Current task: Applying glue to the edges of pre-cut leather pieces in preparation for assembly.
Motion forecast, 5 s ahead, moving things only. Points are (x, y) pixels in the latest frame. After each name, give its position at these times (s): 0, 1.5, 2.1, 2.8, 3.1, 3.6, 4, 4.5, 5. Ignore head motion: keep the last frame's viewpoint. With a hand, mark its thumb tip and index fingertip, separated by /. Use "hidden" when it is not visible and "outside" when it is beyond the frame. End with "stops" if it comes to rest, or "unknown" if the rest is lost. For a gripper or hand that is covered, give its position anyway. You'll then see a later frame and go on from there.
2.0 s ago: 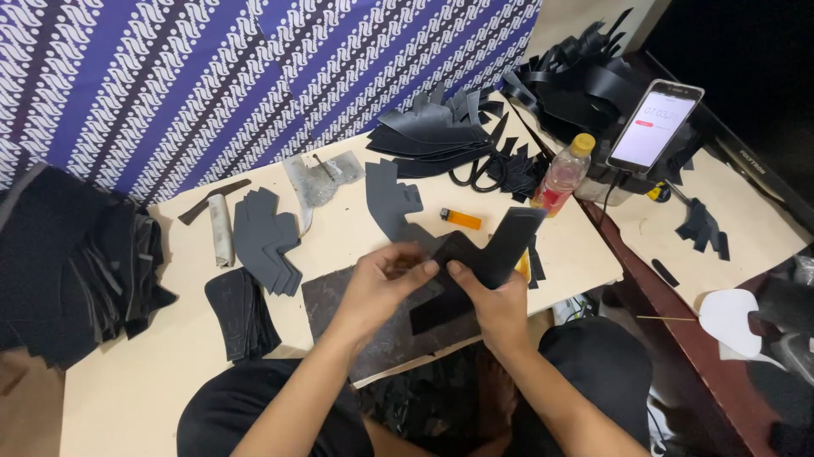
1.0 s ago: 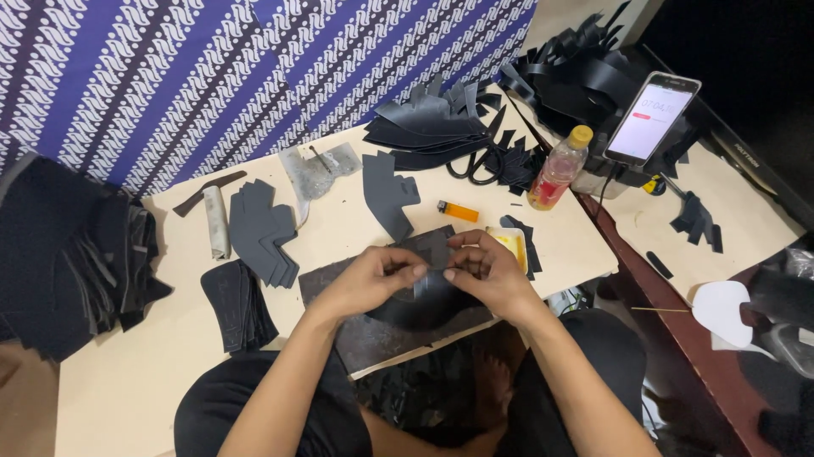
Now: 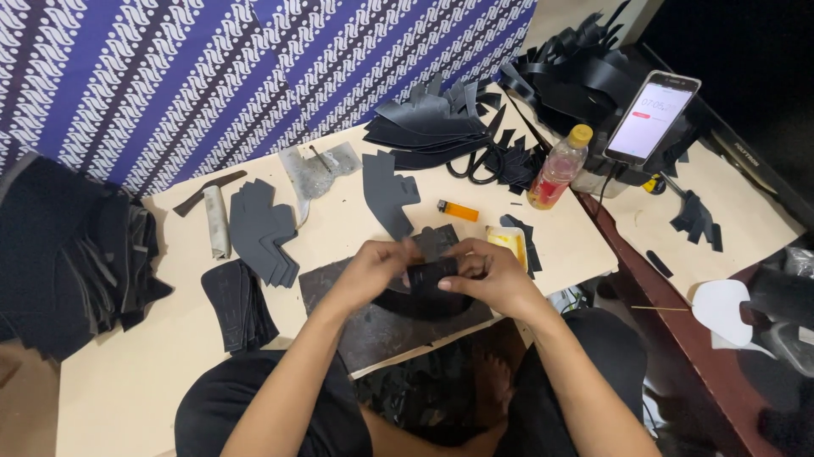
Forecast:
black winged leather piece: (427, 292) (422, 312) (423, 303) (424, 305) (424, 305) (425, 301) stops
left hand: (416, 247)/(420, 268) (423, 272)/(420, 279) (414, 242)/(412, 272) (428, 267)/(418, 270) (426, 270)/(419, 273) (427, 264)/(419, 271) (434, 260)/(425, 266) (426, 264)/(422, 265) (424, 273)/(425, 269)
right hand: (444, 287)/(448, 260) (445, 295)/(443, 289) (445, 289)/(445, 278) (445, 289)/(443, 275) (445, 288)/(443, 275) (444, 288)/(445, 271) (433, 291)/(436, 260) (434, 288)/(434, 249) (440, 289)/(444, 253)

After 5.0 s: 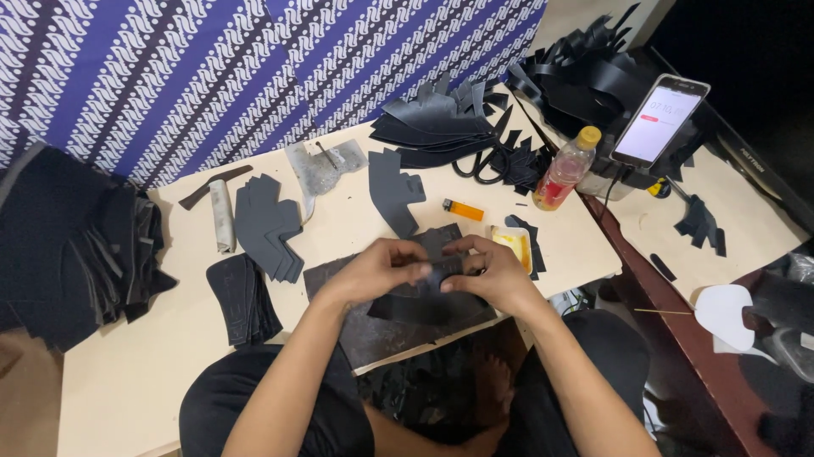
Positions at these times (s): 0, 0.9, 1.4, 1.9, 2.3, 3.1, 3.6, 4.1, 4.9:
black winged leather piece: (426, 297) (428, 102) (435, 109) stops
black winged leather piece: (392, 190) (392, 190) (392, 190) (427, 183) (427, 186) (536, 281) (585, 277) (578, 280) (526, 264)
left hand: (430, 272)/(430, 268) (336, 201)/(323, 193) (400, 188)/(402, 175) (402, 190)/(401, 171) (402, 194)/(405, 171) (476, 258)/(529, 255) (442, 278)/(448, 272) (439, 272)/(439, 266) (439, 223)/(448, 217)
right hand: (446, 288)/(449, 252) (440, 103)/(460, 107) (447, 294)/(439, 282) (487, 270)/(485, 259) (489, 269)/(487, 258) (508, 277)/(492, 262) (535, 267)/(536, 257) (529, 265)/(526, 253) (494, 255)/(497, 253)

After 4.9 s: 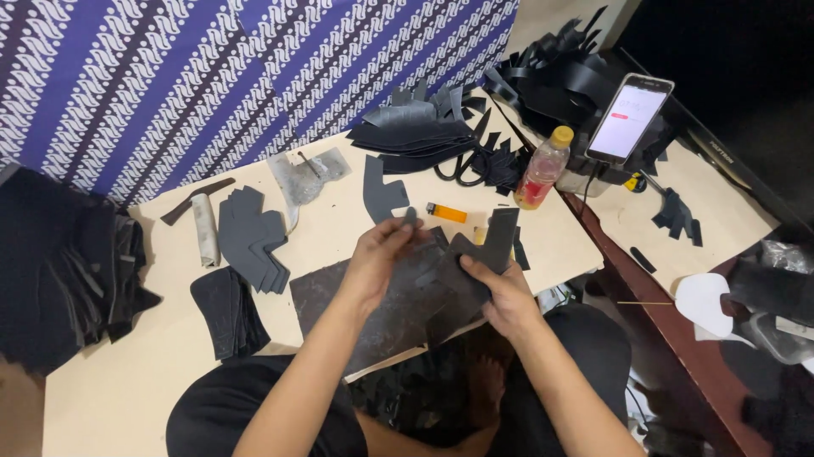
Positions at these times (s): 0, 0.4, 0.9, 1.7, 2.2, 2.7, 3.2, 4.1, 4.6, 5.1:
black winged leather piece: (478, 267) (457, 276) (442, 284) (444, 281) (445, 281) (445, 281) (449, 277) (448, 278) (410, 261) (406, 118)
small rounded leather tab: (411, 217) (405, 221) (413, 229) (419, 232) (421, 232) (424, 234) (429, 227) (422, 239) hidden hidden
left hand: (411, 228)/(420, 221) (421, 228)/(415, 236) (418, 241)/(419, 246) (425, 245)/(423, 254) (426, 244)/(427, 254) (439, 260)/(432, 250) (440, 249)/(435, 243) (439, 262)/(427, 269) (384, 223)/(385, 221) (347, 209)/(353, 226)
right hand: (467, 257)/(469, 255) (454, 263)/(463, 262) (441, 270)/(452, 278) (446, 267)/(457, 270) (447, 263)/(457, 266) (447, 263)/(455, 265) (453, 259)/(463, 261) (450, 274)/(456, 267) (417, 282)/(418, 278) (433, 130)/(431, 137)

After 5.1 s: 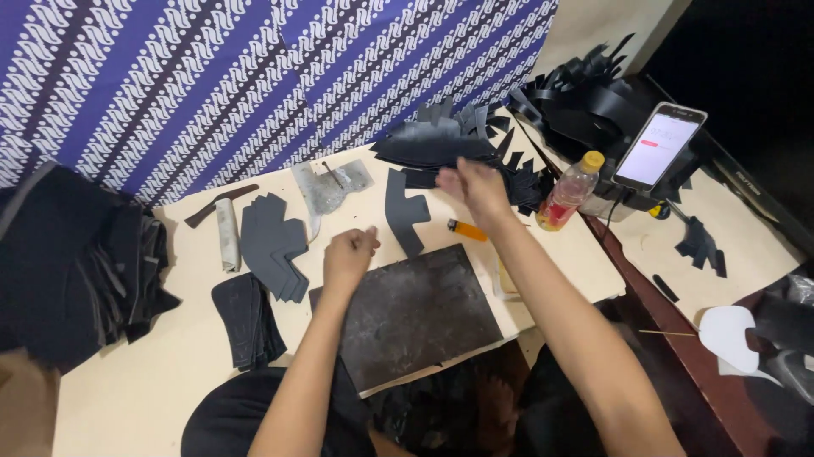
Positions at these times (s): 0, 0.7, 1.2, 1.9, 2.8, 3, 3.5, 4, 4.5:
black winged leather piece: (404, 212) (403, 198) (571, 291) (538, 306) (461, 321) stops
small rounded leather tab: hidden hidden hidden hidden (428, 254) (431, 266) (435, 273) stops
left hand: (372, 230)/(376, 247) (393, 199)/(390, 199) (463, 291)/(463, 283) (429, 274)/(430, 265) (433, 260)/(433, 260) (442, 280)/(438, 275) (436, 289)/(437, 286) stops
right hand: (461, 157)/(458, 163) (522, 279)/(512, 272) (535, 288)/(522, 267) (523, 301)/(523, 290) (459, 306)/(477, 305) (460, 309)/(475, 306) stops

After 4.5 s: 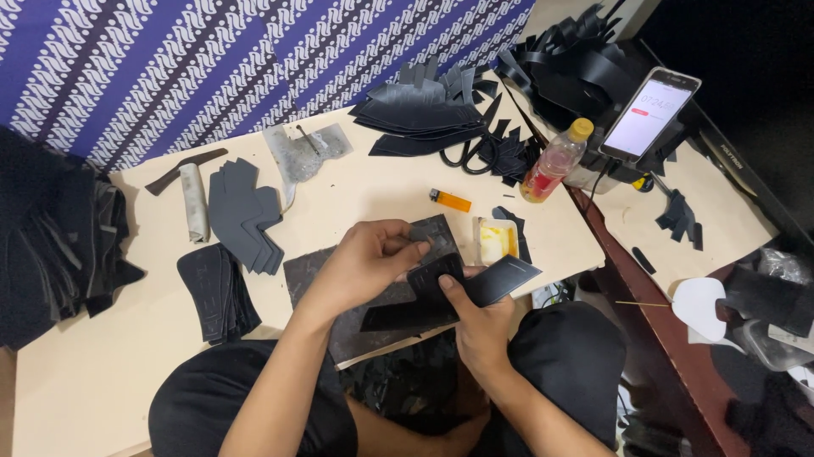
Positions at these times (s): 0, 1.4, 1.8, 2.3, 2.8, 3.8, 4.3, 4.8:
black winged leather piece: (439, 288) (441, 284) (450, 279) (454, 280) (453, 277) (442, 275) (429, 164) (415, 106)
small rounded leather tab: (418, 236) (423, 238) (431, 235) (441, 231) (440, 229) (422, 222) (420, 117) hidden
left hand: (418, 254)/(420, 255) (434, 267)/(425, 252) (435, 267)/(427, 259) (452, 266)/(438, 260) (447, 258)/(436, 255) (432, 247)/(420, 259) (326, 185)/(302, 174) (234, 206)/(222, 204)
right hand: (440, 277)/(457, 273) (444, 276)/(461, 275) (456, 271)/(472, 269) (459, 270)/(474, 270) (459, 269)/(476, 268) (434, 282)/(452, 267) (436, 182)/(451, 167) (426, 227)/(433, 213)

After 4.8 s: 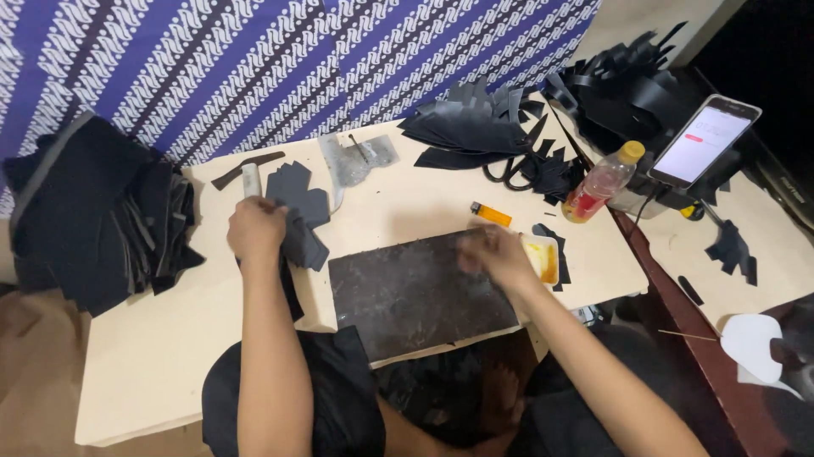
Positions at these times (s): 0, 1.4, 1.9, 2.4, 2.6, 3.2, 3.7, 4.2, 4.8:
left hand: (282, 212)/(272, 210) (428, 262)/(427, 257) (458, 270)/(449, 264) (438, 283)/(434, 269) (419, 272)/(418, 262) (301, 233)/(297, 226) (440, 285)/(437, 271) (423, 271)/(423, 270) (460, 258)/(462, 256)
right hand: (462, 240)/(469, 228) (586, 279)/(589, 267) (555, 262)/(559, 253) (563, 267)/(565, 260) (558, 266)/(558, 259) (560, 274)/(561, 266) stops

